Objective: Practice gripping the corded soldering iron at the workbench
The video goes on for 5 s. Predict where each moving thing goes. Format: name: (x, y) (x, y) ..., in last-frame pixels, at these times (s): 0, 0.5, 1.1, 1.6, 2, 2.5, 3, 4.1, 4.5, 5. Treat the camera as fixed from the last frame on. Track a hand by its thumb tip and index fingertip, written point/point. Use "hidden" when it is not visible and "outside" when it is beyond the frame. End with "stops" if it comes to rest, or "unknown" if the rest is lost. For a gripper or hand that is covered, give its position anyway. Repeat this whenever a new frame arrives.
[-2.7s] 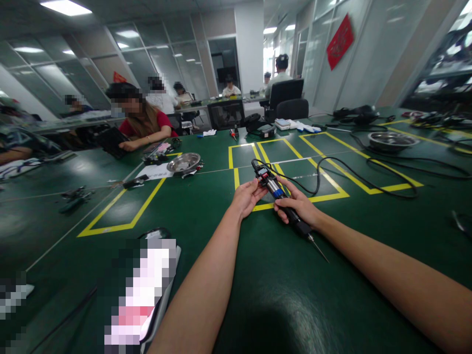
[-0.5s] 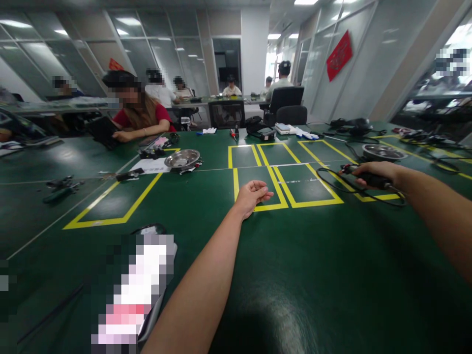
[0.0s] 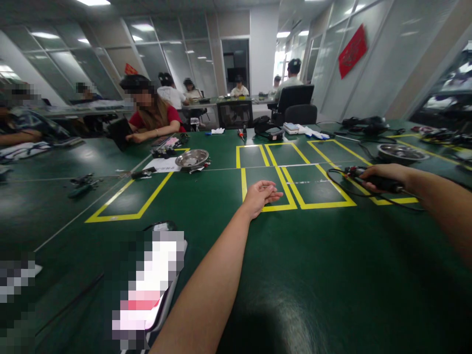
black and blue corded soldering-iron-like tool: (376, 181) (358, 173) (293, 206) (296, 206) stops
left hand: (275, 187)/(274, 186) (276, 187)/(274, 188) (271, 178)/(277, 183) (271, 180)/(272, 184) stops
right hand: (363, 172)/(370, 167) (347, 164)/(350, 158) (285, 208)/(285, 181) (289, 205)/(291, 178) stops

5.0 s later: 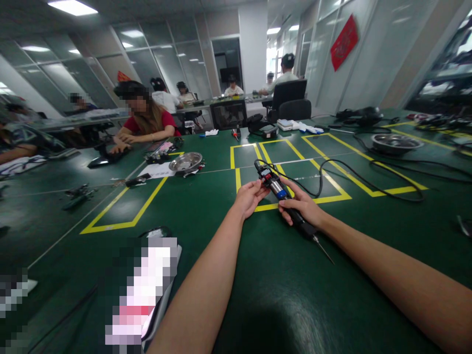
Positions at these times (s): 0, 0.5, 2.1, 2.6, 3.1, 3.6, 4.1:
black and blue corded soldering-iron-like tool: (288, 203) (286, 202) (371, 173) (336, 168) (284, 197) (283, 203) (284, 201)
left hand: (261, 181)/(260, 183) (260, 183)/(263, 182) (267, 186)/(265, 181) (265, 180)/(265, 182) (250, 171)/(256, 181) (261, 177)/(261, 185) (261, 176)/(260, 185)
right hand: (281, 204)/(279, 177) (280, 205)/(279, 177) (356, 169)/(356, 170) (326, 166)/(339, 149) (279, 197)/(282, 173) (277, 204)/(279, 178) (278, 202)/(281, 177)

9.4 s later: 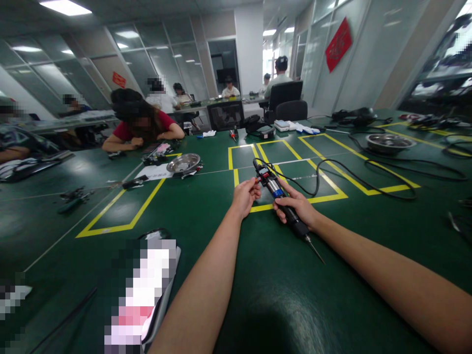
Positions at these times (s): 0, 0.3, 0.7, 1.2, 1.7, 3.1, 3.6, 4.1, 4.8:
black and blue corded soldering-iron-like tool: (282, 201) (282, 201) (282, 201) (282, 202) (281, 202) hidden hidden (353, 172) (285, 205)
left hand: (257, 177)/(256, 183) (258, 177)/(257, 184) (258, 177)/(257, 185) (258, 177)/(257, 186) (259, 177)/(259, 186) (267, 186)/(263, 184) (267, 186)/(264, 185) (267, 185)/(261, 185) (259, 176)/(265, 186)

